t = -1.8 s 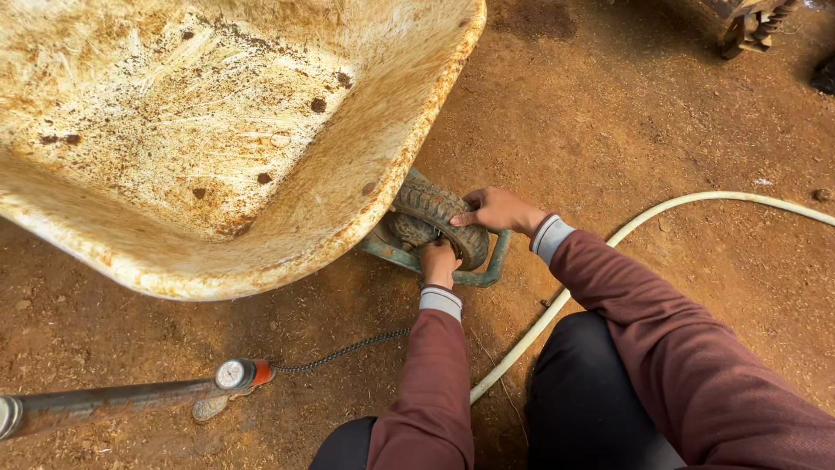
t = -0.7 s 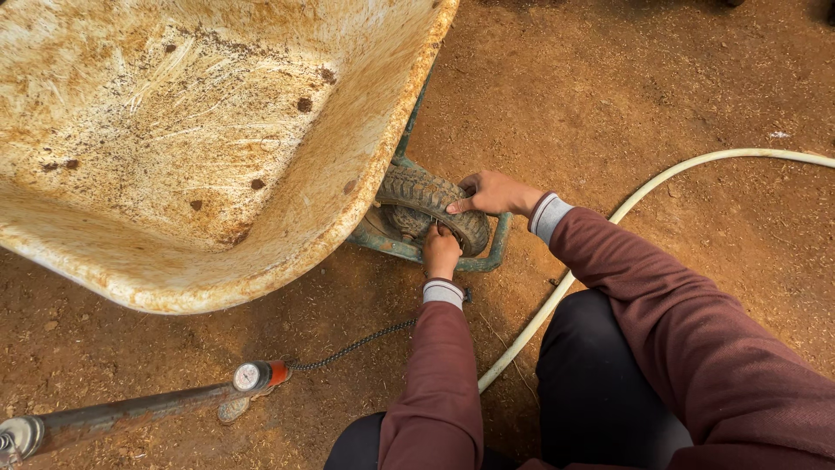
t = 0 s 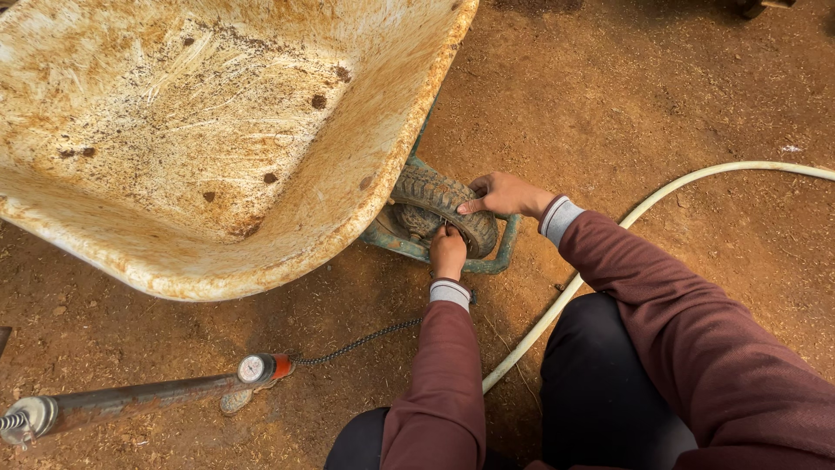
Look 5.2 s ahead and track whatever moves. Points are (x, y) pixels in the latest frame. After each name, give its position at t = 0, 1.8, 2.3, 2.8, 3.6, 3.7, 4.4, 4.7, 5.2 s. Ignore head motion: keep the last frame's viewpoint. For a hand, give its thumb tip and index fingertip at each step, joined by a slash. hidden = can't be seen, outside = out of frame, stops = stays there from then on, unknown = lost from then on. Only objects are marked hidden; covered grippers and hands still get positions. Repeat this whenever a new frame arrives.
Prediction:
rusty white wheelbarrow with green frame: (250, 144) (250, 144) (250, 144) (436, 242) (439, 237) (273, 160) stops
left hand: (450, 221)/(453, 226) (470, 243)/(464, 230) (480, 244)/(468, 229) (510, 220)/(462, 220) (488, 221)/(466, 223) (473, 221)/(480, 221) (463, 217)/(466, 221) (460, 218)/(464, 222) (459, 229)/(449, 223)

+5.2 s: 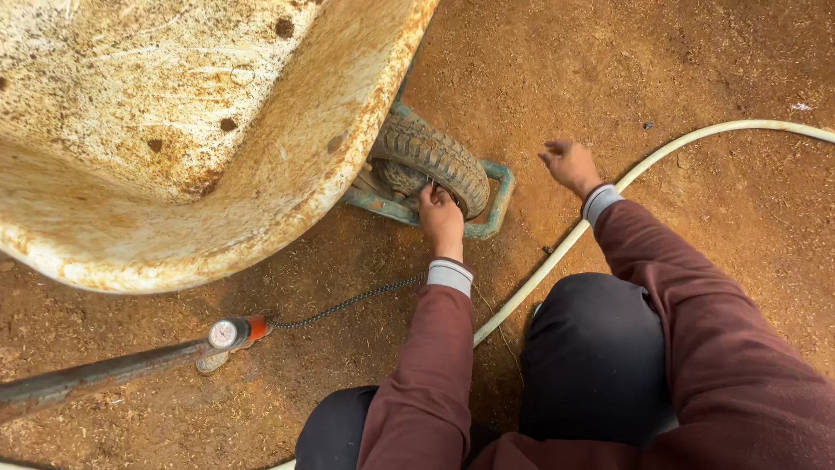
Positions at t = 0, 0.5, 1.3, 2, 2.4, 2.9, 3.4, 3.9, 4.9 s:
small tire valve core: (432, 187) (427, 187) (455, 155) (494, 111) (464, 114) (462, 118) (501, 142) (498, 131) (484, 130)
thin pale thread: hidden hidden hidden (595, 85) (536, 118) (477, 152) (535, 124) (500, 172) (490, 186)
left hand: (442, 187)/(431, 179) (449, 192)/(419, 178) (532, 114)/(533, 94) (491, 121)/(508, 117) (460, 127)/(467, 120) (462, 129)/(476, 112) (482, 145)/(491, 132) (489, 142)/(497, 132) (482, 136)/(486, 136)
right hand: (528, 144)/(536, 134) outside unknown

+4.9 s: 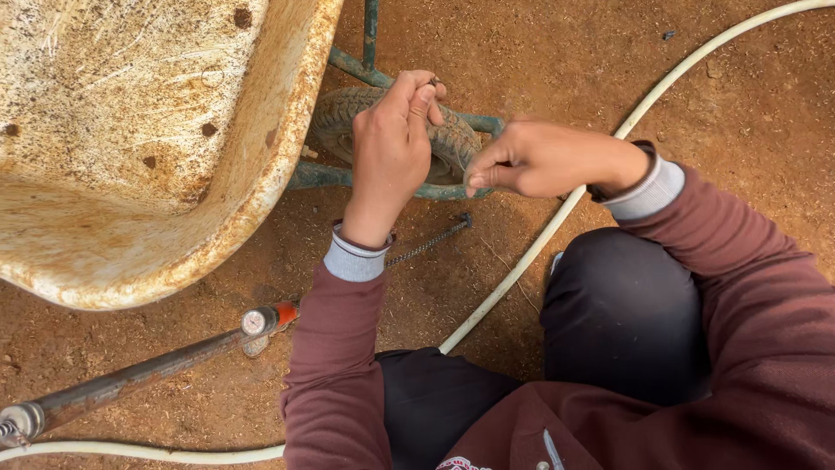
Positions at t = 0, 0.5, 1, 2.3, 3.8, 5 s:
small tire valve core: (434, 82) (412, 82) (445, 119) (402, 102) (413, 134) hidden
thin pale thread: (454, 141) (443, 122) (474, 75) (438, 161) (433, 188) hidden
left hand: (433, 89)/(440, 88) (404, 87)/(408, 91) (436, 123)/(443, 120) (409, 114)/(406, 101) (420, 132)/(409, 124) (401, 118)/(397, 103)
right hand: (485, 139)/(478, 147) (473, 148)/(468, 156) (514, 24)/(502, 42) (470, 162)/(468, 173) (471, 232)/(491, 240) (438, 129)/(442, 119)

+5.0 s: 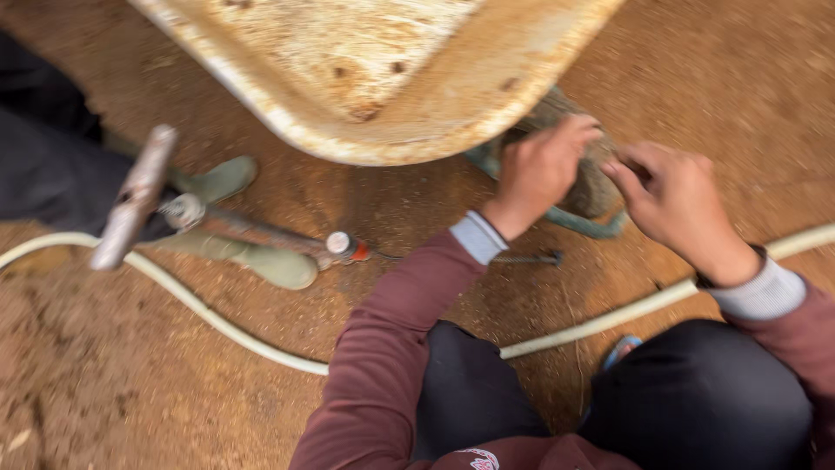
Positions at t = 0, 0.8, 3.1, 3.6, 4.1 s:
rusty white wheelbarrow with green frame: (398, 65) (398, 65) (610, 161) (614, 134) (660, 90)
left hand: (586, 140)/(590, 125) (609, 124)/(618, 102) unknown
right hand: (614, 164)/(621, 158) (581, 180)/(574, 179) outside unknown

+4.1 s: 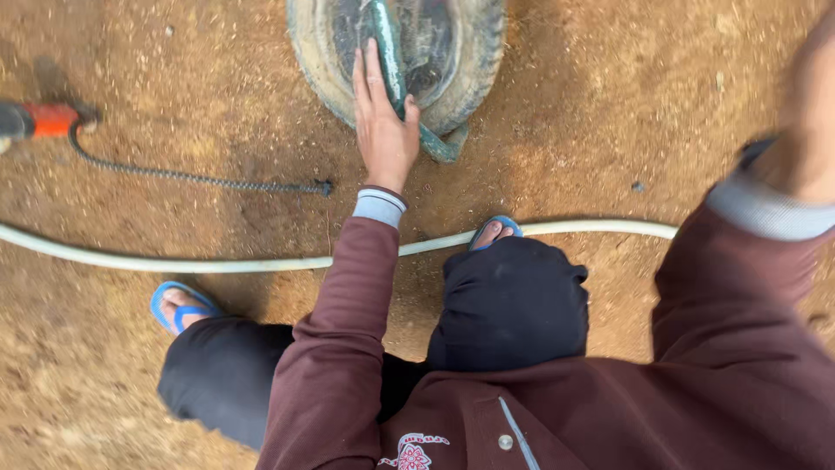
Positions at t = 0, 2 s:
rusty white wheelbarrow with green frame: (398, 52) (407, 80)
left hand: (407, 102)/(368, 45) (371, 99)/(324, 100)

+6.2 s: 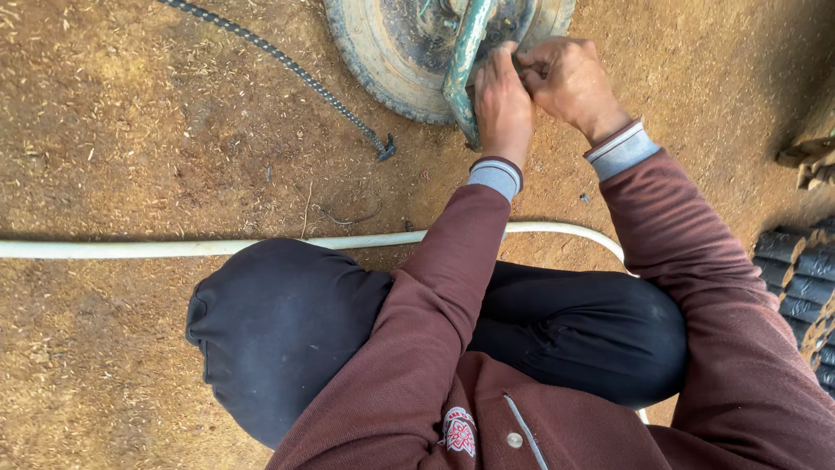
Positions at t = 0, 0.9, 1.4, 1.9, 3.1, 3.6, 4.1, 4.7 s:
rusty white wheelbarrow with green frame: (437, 46) (437, 46) (437, 46) (437, 46) hidden hidden (437, 8) (423, 14)
small tire valve core: (515, 56) (513, 31) (511, 17) (513, 16) (487, 18) (491, 17) (487, 16) (482, 18)
left hand: (512, 72)/(507, 42) (525, 60)/(495, 22) (517, 48)/(505, 9) (511, 57)/(507, 10) (496, 34)/(487, 33) (500, 17)/(490, 17) (496, 18)/(490, 27) (492, 24)/(492, 37)
right hand: (528, 77)/(522, 62) (505, 7)/outside (526, 19)/(522, 3) (552, 41)/(535, 17) unknown

